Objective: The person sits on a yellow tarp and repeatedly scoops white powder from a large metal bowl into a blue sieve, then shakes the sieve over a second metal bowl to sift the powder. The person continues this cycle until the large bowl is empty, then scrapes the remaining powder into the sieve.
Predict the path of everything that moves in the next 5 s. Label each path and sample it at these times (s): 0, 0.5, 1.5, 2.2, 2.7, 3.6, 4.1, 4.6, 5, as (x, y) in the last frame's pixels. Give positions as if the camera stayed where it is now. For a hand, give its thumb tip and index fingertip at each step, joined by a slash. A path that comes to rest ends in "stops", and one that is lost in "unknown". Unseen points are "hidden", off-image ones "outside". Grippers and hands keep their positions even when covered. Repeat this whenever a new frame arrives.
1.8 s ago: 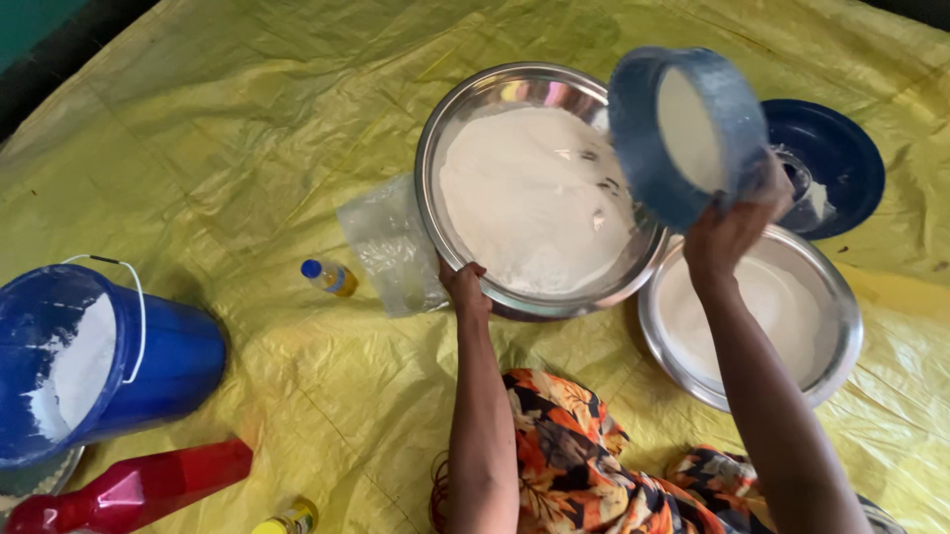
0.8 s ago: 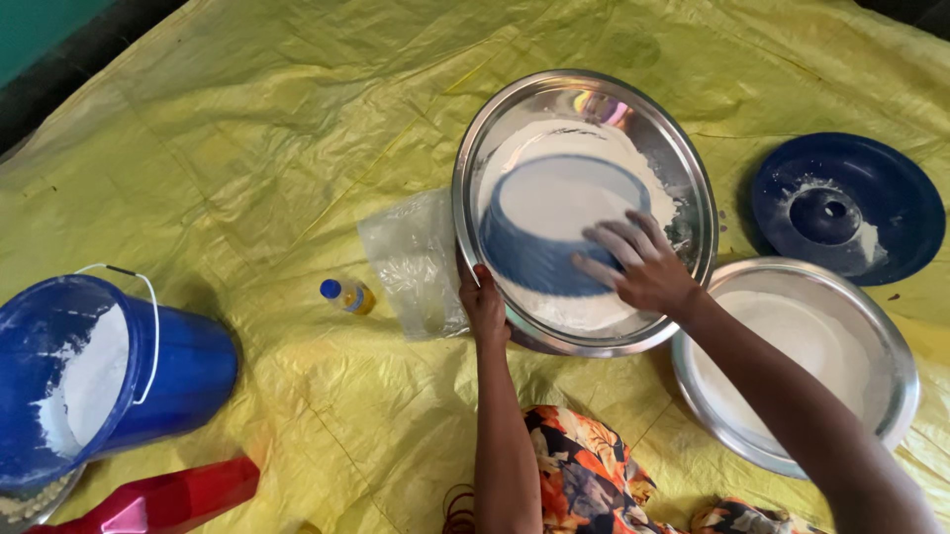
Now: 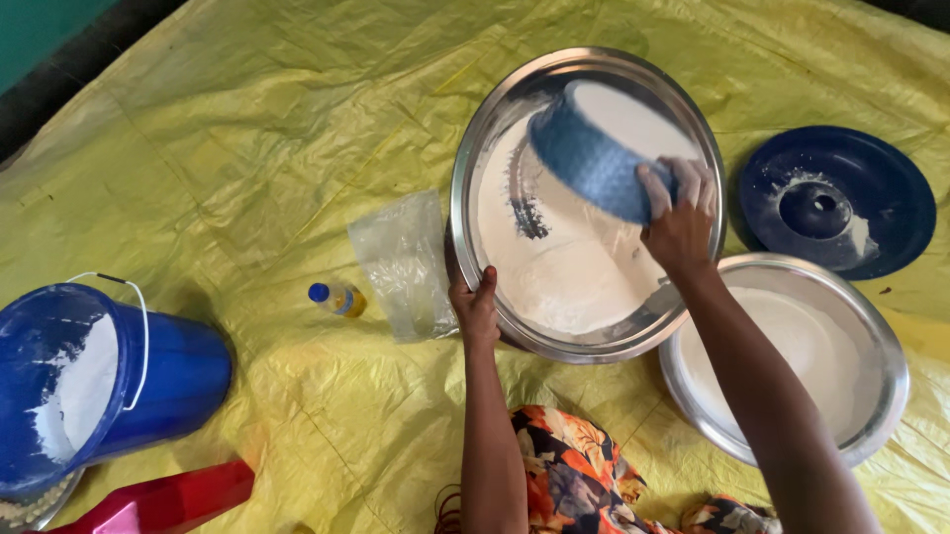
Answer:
blue plastic sieve: (615, 151) (640, 243) (600, 240) (606, 228) (598, 237) (626, 234) (815, 328) (802, 352) (795, 373)
large steel bowl: (586, 205) (582, 218) (572, 231) (567, 236) (564, 235) stops
left hand: (491, 268)/(478, 252) (488, 268)/(466, 249) (472, 269)/(476, 257) (443, 274)/(458, 264) (428, 288)/(456, 260) (429, 282)/(440, 274) (507, 259)/(457, 264) (757, 408)/(723, 358) (722, 392)/(710, 350)
right hand: (651, 200)/(641, 169) (693, 282)/(709, 256) (672, 297)/(696, 248) (664, 275)/(662, 256) (664, 282)/(658, 262) (687, 283)/(679, 278) (849, 392)/(833, 374) (814, 415)/(831, 405) (879, 389)/(893, 377)

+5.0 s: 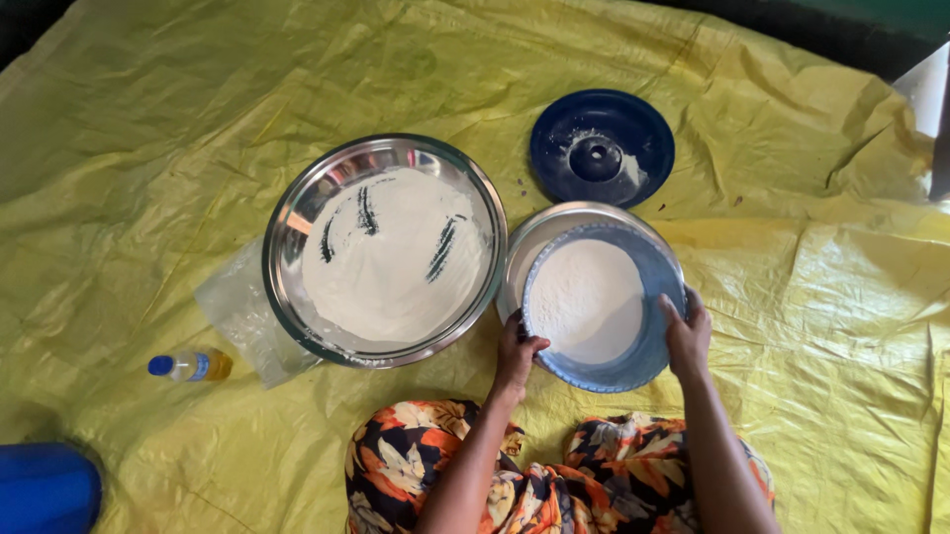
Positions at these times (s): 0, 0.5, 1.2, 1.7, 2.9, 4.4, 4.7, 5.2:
blue plastic sieve: (603, 307) (613, 298) (601, 295) (597, 299) (606, 294) (613, 291) (596, 306) (628, 273)
left hand: (547, 343)/(536, 309) (501, 314)/(492, 306) (494, 320)/(494, 317) (479, 324)/(498, 325) (482, 321)/(512, 318) (490, 269)/(498, 289) (493, 268)/(503, 292) (552, 305)/(521, 285)
right hand: (663, 300)/(672, 287) (683, 296)/(680, 289) (673, 301)/(668, 296) (666, 298)/(670, 288) (675, 301)/(674, 299) (672, 314)/(673, 304) (662, 314)/(662, 306) (674, 324)/(688, 319)

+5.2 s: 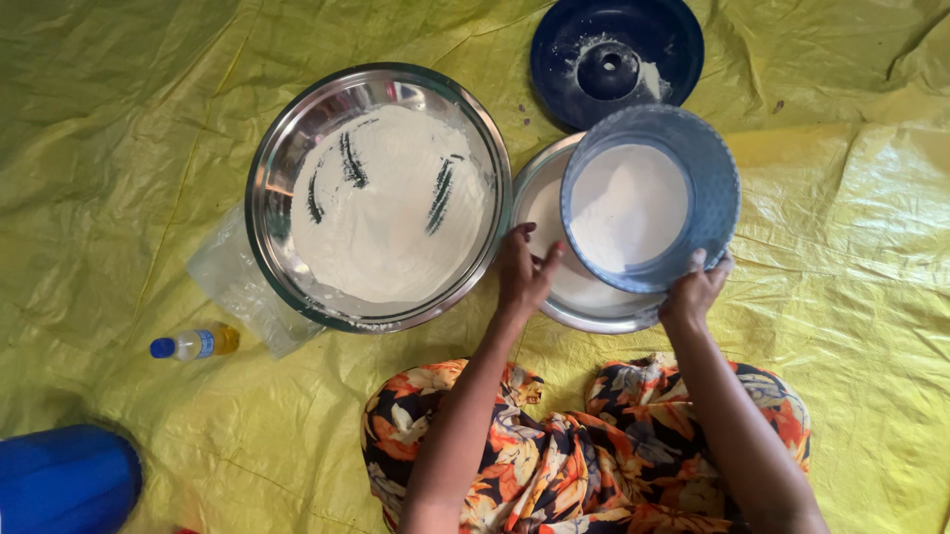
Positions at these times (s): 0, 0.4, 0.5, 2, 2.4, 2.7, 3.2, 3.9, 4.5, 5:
blue plastic sieve: (649, 199) (607, 245) (610, 252) (651, 212) (627, 225) (631, 225) (632, 225) (616, 236) (727, 76) outside
left hand: (562, 247)/(528, 227) (526, 260)/(518, 218) (528, 259)/(520, 217) (503, 221)/(504, 225) (501, 220)/(504, 226) (500, 221)/(502, 224) (496, 220)/(502, 226) (494, 219)/(500, 222) (476, 208)/(481, 200) (430, 192)/(438, 181)
right hand: (701, 252)/(718, 244) (672, 252)/(693, 230) (675, 248)/(683, 224) (705, 252)/(718, 234) (691, 253)/(698, 239) (692, 257)/(704, 242) (697, 254)/(707, 233) (684, 255)/(693, 237) (806, 139)/(834, 117) (668, 14)/outside

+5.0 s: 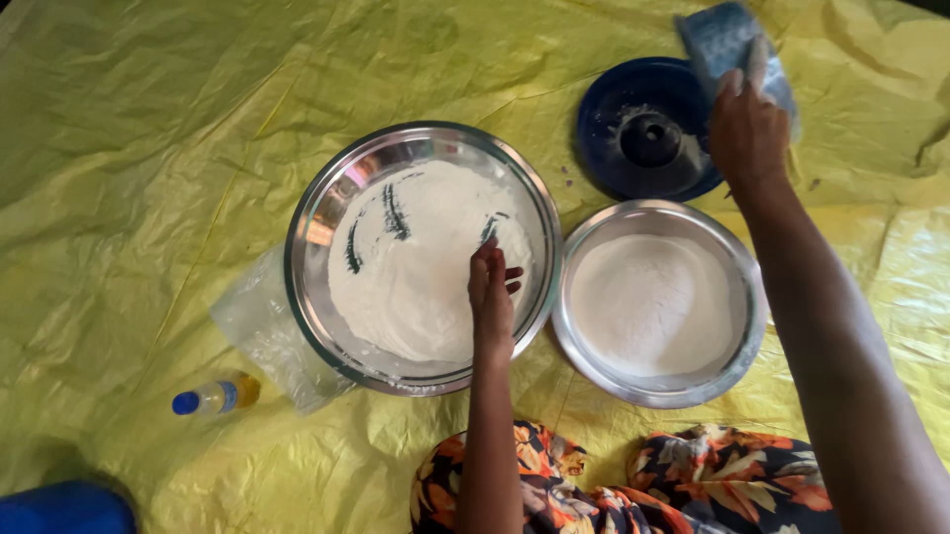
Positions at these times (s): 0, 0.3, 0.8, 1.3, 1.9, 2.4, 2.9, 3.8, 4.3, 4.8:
blue plastic sieve: (738, 71) (718, 68) (743, 89) (668, 92) (820, 84) (783, 326) (773, 360) (764, 356) (847, 353) (813, 353)
large steel bowl: (423, 258) (423, 258) (423, 258) (423, 258) (423, 258) (423, 258) (423, 258) (423, 258) (423, 258) (410, 242)
left hand: (495, 253)/(498, 240) (495, 248)/(499, 236) (499, 247)/(503, 236) (496, 250)/(501, 238) (494, 250)/(503, 238) (543, 281)/(543, 273) (588, 360)/(576, 340) (513, 311)/(555, 342) (463, 317)/(479, 323) (458, 309)/(468, 311)
right hand: (730, 98)/(742, 85) (747, 101)/(761, 77) (827, 114)/(848, 64) (686, 120)/(692, 120) (863, 159)/(932, 130) (789, 342)/(807, 345) (768, 352)/(784, 344) (769, 342)/(782, 330) (802, 339)/(803, 331) (792, 342)/(801, 339)

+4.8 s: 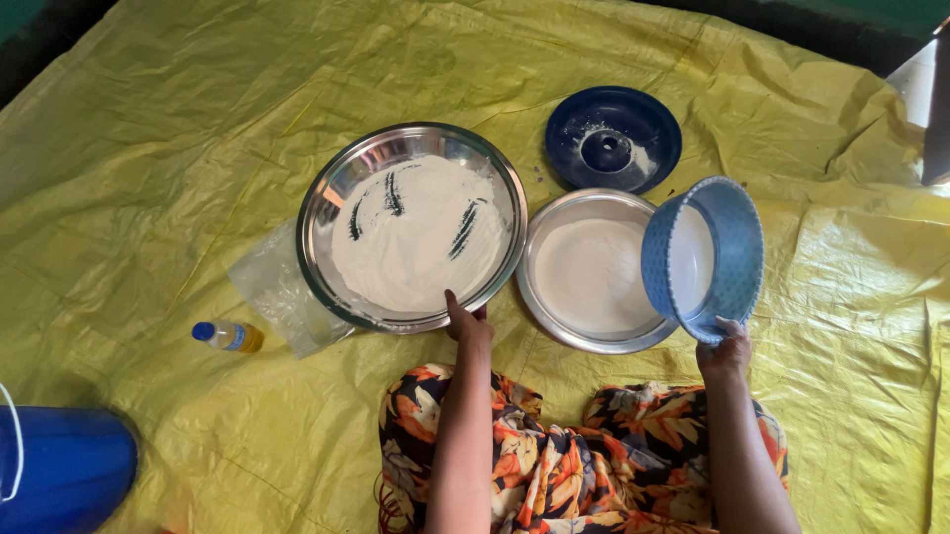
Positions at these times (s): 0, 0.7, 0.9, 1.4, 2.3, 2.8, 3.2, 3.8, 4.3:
blue plastic sieve: (704, 260) (702, 265) (699, 260) (641, 276) (621, 271) (602, 291) stops
large steel bowl: (411, 228) (417, 228) (431, 213) (495, 141) (489, 139) (509, 132) (551, 144) (574, 130) (579, 129)
left hand: (447, 291)/(455, 299) (462, 286)/(453, 289) (471, 282)/(459, 281) (497, 279)/(494, 289) (499, 282)/(496, 287) (515, 287)/(512, 286) (536, 292)/(533, 287) (543, 293)/(537, 276) (548, 291)/(540, 271)
right hand: (722, 311)/(729, 310) (726, 312)/(735, 307) (723, 313)/(737, 307) (698, 310)/(709, 292) (674, 307)/(687, 291) (687, 301)/(717, 294) (671, 236)/(705, 209) (667, 180)/(717, 143) (648, 84)/(654, 91)

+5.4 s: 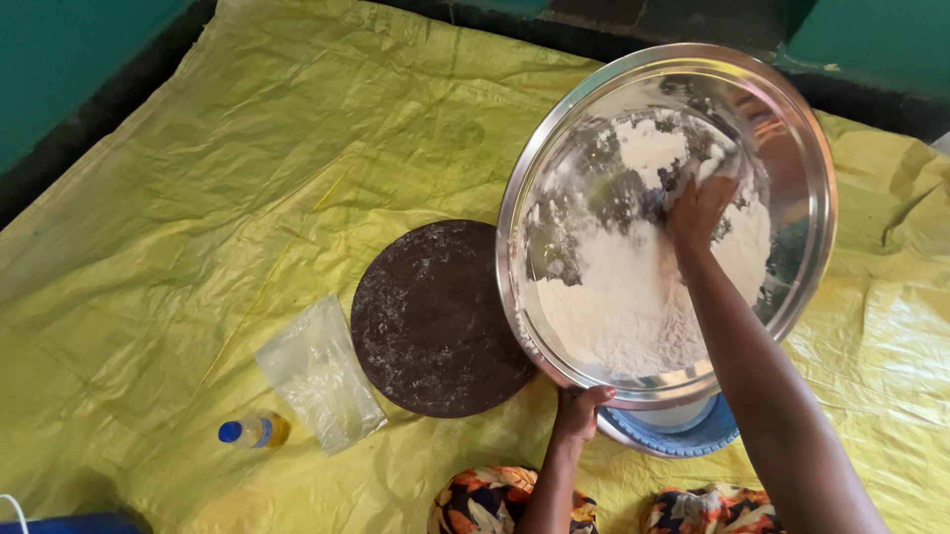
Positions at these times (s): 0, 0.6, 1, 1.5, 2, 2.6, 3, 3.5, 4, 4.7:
large steel bowl: (665, 225) (672, 227) (692, 233) (664, 242) (649, 226) (642, 216) (635, 224) (645, 216) (628, 220) (644, 212)
right hand: (692, 162)/(735, 146) (600, 247)/(581, 217) (638, 180)/(652, 142) (581, 352)/(565, 327) (666, 321)/(657, 311) (708, 257)/(725, 226) (673, 321)/(679, 305) (611, 356)/(603, 333) (633, 382)/(625, 361) (700, 274)/(721, 244)

